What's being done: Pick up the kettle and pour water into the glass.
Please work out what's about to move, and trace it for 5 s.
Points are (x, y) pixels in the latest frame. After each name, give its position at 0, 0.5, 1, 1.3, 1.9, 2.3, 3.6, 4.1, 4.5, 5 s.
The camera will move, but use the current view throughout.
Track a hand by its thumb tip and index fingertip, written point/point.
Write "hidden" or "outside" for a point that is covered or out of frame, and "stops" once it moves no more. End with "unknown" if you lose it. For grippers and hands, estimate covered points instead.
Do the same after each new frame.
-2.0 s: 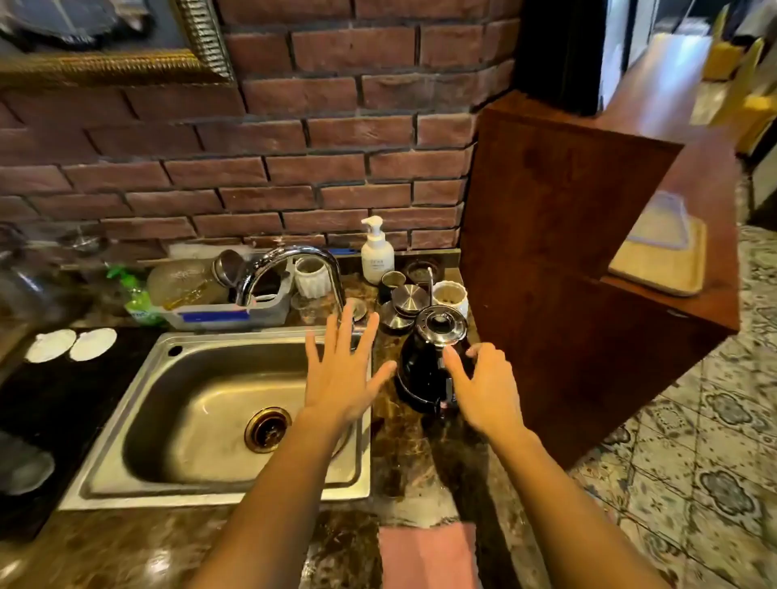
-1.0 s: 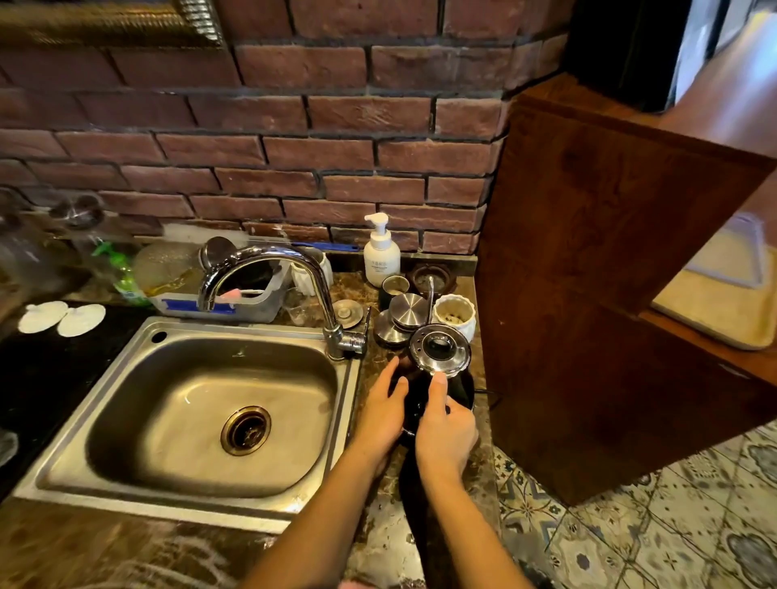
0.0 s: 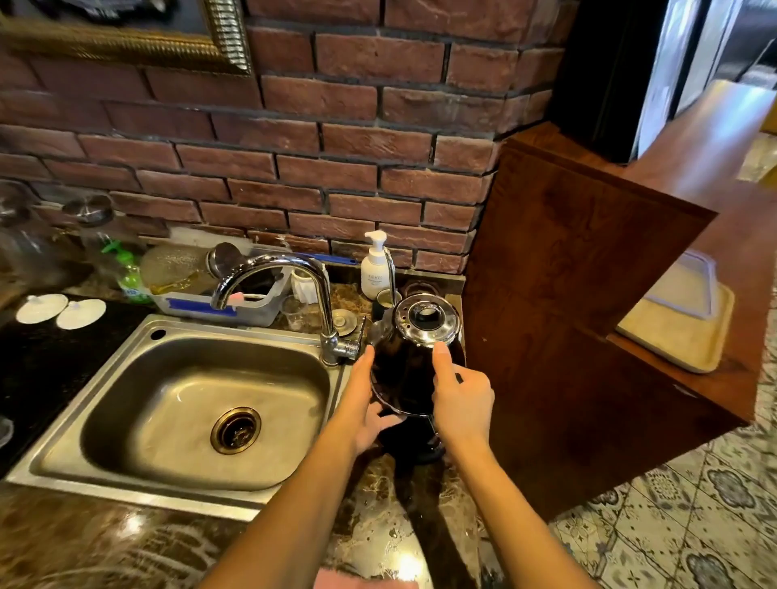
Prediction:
black gooseneck kettle: (416, 358) (399, 343) (218, 557) outside outside outside outside outside outside outside
left hand: (375, 348)/(390, 356) (329, 329)/(353, 340) (158, 514)/(195, 519) outside outside outside outside outside outside outside
right hand: (438, 342)/(447, 402) (444, 307)/(471, 371) (296, 475)/(367, 551) outside unknown

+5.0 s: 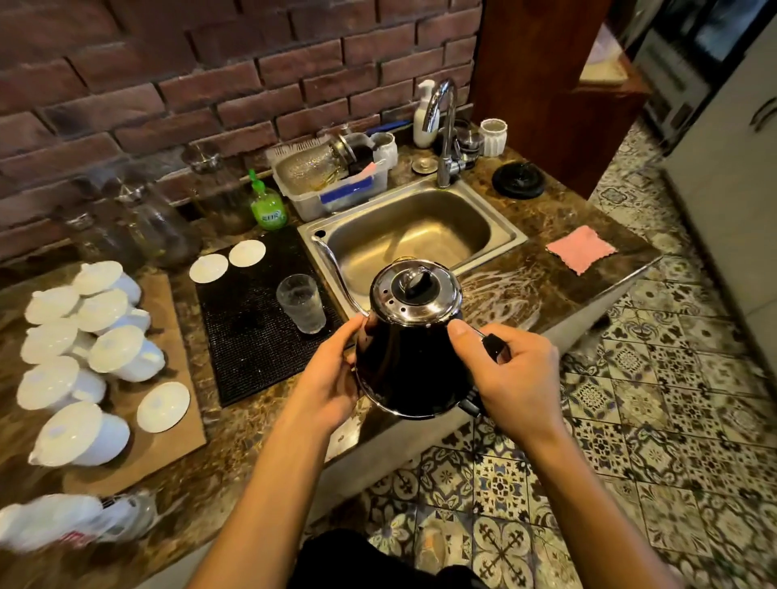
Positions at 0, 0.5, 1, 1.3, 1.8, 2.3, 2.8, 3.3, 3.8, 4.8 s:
black gooseneck kettle: (413, 344) (362, 327) (348, 323) (349, 333) (352, 330) (357, 315) (359, 310) (359, 299) (354, 291) (352, 281)
left hand: (369, 316)/(386, 322) (328, 288)/(364, 304) (329, 290)/(358, 310) (331, 303)/(360, 325) (327, 300)/(371, 334) (320, 291)/(382, 325) (319, 291)/(380, 319) (322, 286)/(381, 308) (326, 282)/(380, 297) (335, 286)/(382, 298)
right hand: (456, 325)/(481, 376) (382, 301)/(410, 348) (354, 292)/(392, 330) (355, 299)/(388, 335) (351, 289)/(379, 323) (333, 266)/(370, 290) (327, 256)/(363, 276) (317, 245)/(354, 255) (301, 237)/(329, 236) (292, 232)/(314, 229)

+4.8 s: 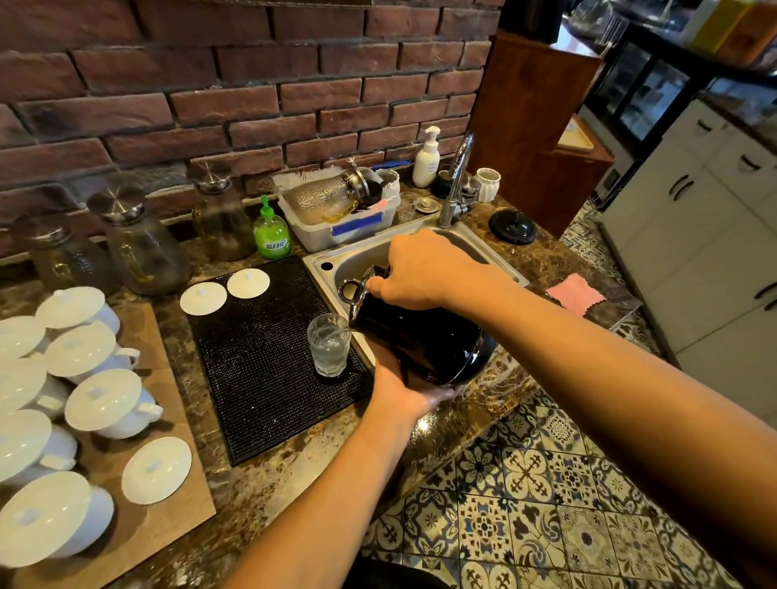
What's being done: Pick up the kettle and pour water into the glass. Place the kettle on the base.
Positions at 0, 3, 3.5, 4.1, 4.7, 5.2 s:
black gooseneck kettle: (422, 330) (423, 335) (414, 381) (453, 373) (654, 386) outside
left hand: (393, 332)/(438, 346) (408, 347)/(437, 354) (399, 360)/(429, 373) (428, 332)/(423, 337) (579, 348)/(561, 333) (767, 424)/(747, 408)
right hand: (369, 277)/(401, 277) (384, 286)/(434, 301) (423, 343)/(446, 386) (511, 362)/(512, 416) outside/(749, 453) outside

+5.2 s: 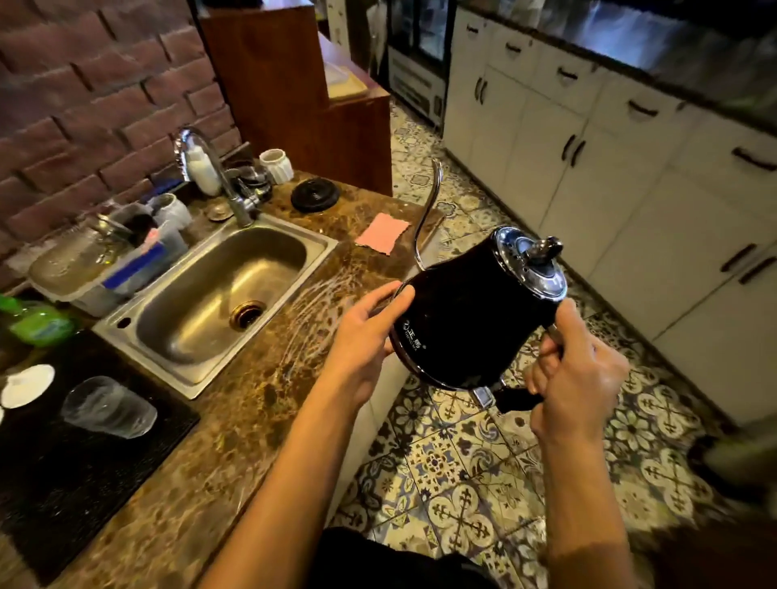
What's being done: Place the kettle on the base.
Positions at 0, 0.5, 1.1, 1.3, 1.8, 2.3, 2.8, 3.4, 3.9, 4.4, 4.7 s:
black gooseneck kettle: (474, 313) (583, 303) (553, 208) (541, 186) (562, 163) (595, 137) (527, 124) (413, 107) (366, 112) (350, 117) (336, 124)
left hand: (412, 294)/(413, 285) (513, 297)/(501, 288) (515, 210)/(499, 208) (509, 193)/(491, 196) (527, 175)/(510, 177) (561, 147)/(532, 162) (497, 145)/(473, 158) (390, 130)/(377, 144) (348, 139)/(338, 152) (329, 143)/(322, 158) (317, 153)/(319, 163)
right hand: (562, 302)/(541, 354) (687, 308)/(652, 352) (628, 213)/(598, 245) (610, 178)/(584, 217) (624, 154)/(603, 187) (647, 128)/(638, 152) (569, 107)/(567, 130) (440, 83)/(450, 110) (385, 85)/(392, 109) (362, 94)/(370, 114) (345, 109)/(354, 128)

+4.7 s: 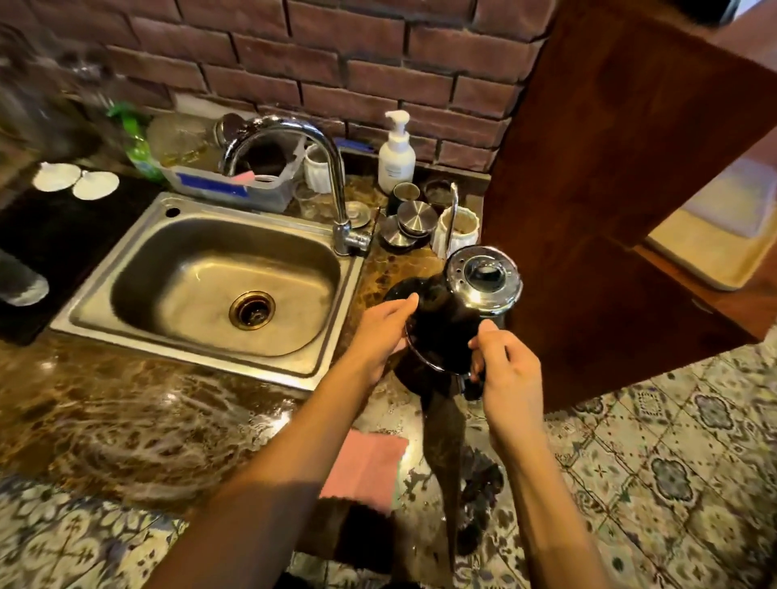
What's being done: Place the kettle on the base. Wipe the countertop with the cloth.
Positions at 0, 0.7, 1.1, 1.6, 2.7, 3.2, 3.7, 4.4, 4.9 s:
black gooseneck kettle: (461, 313) (438, 295) (430, 289) (426, 283) (427, 281) (426, 288) (420, 284) stops
pink cloth: (364, 469) (364, 469) (364, 469) (364, 469) (364, 469) (364, 469) (364, 469) (356, 445) (273, 462)
left hand: (418, 299)/(423, 306) (399, 285)/(410, 286) (388, 274)/(395, 287) (387, 283)/(392, 288) (386, 281)/(396, 292) (389, 289)/(389, 295) (383, 392)/(379, 375) (340, 445)/(331, 443) (264, 415)/(225, 419)
right hand: (488, 320)/(469, 354) (453, 296)/(437, 320) (428, 286)/(413, 307) (423, 275)/(405, 300) (421, 277)/(401, 302) (419, 282)/(397, 302) (438, 308)/(420, 326) (377, 442)/(377, 439) (341, 442)/(282, 396)

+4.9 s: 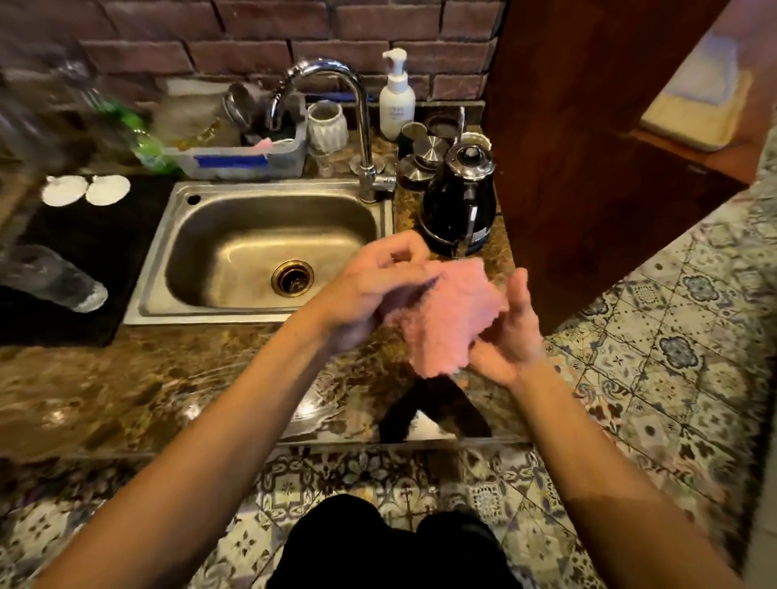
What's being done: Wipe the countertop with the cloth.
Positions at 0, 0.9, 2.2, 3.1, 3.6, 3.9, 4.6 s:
pink cloth: (447, 313) (410, 366) (391, 360) (282, 417) (380, 346) (321, 358) (226, 445)
left hand: (437, 272)/(416, 275) (300, 353)/(304, 353) (149, 390)/(152, 359) stops
right hand: (509, 270)/(421, 278) (424, 341)/(406, 342) (365, 378)/(376, 352) (296, 413)/(282, 401) (349, 349)/(365, 343) (288, 376)/(309, 344) (227, 430)/(218, 425)

